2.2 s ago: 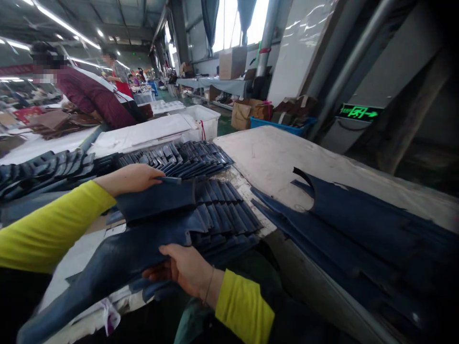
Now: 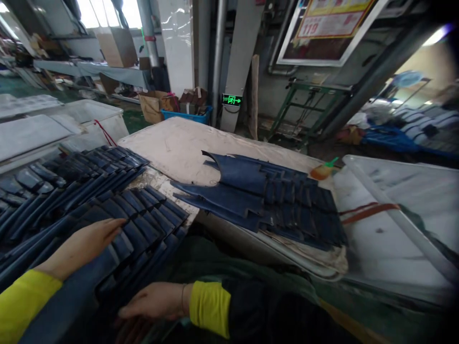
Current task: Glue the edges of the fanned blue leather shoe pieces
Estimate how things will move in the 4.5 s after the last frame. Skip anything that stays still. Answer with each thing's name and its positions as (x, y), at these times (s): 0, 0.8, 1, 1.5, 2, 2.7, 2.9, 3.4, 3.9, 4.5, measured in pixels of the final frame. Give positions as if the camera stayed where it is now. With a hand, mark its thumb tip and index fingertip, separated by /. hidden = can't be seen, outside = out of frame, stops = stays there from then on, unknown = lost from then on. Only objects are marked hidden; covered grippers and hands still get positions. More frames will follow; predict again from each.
blue leather shoe piece: (82, 277) (63, 264) (63, 264) (63, 264) hidden hidden hidden hidden hidden hidden
blue leather shoe piece: (240, 189) (238, 197) (235, 199) (229, 132) outside (0, 334) (5, 329) (28, 330) (34, 331) (40, 321)
right hand: (115, 313)/(120, 330) (249, 221)/(245, 216) (248, 220)/(245, 213) (253, 197)/(251, 188) outside outside outside outside (60, 337)/outside (66, 338)/outside

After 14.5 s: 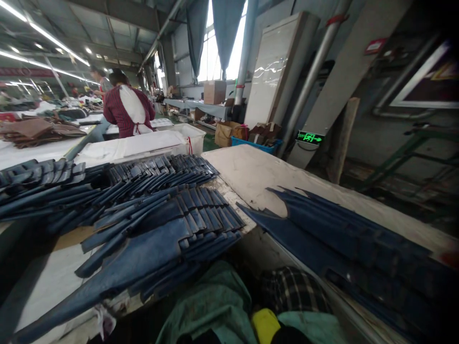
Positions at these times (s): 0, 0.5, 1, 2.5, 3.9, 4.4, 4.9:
blue leather shoe piece: (314, 235) (314, 235) (314, 235) (314, 235) (313, 236) (351, 147) (178, 175)

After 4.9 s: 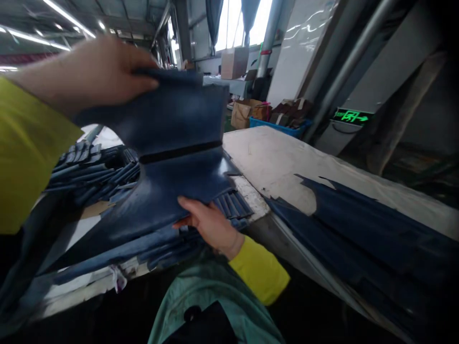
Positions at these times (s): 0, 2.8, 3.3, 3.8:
blue leather shoe piece: (179, 158) (148, 214) stops

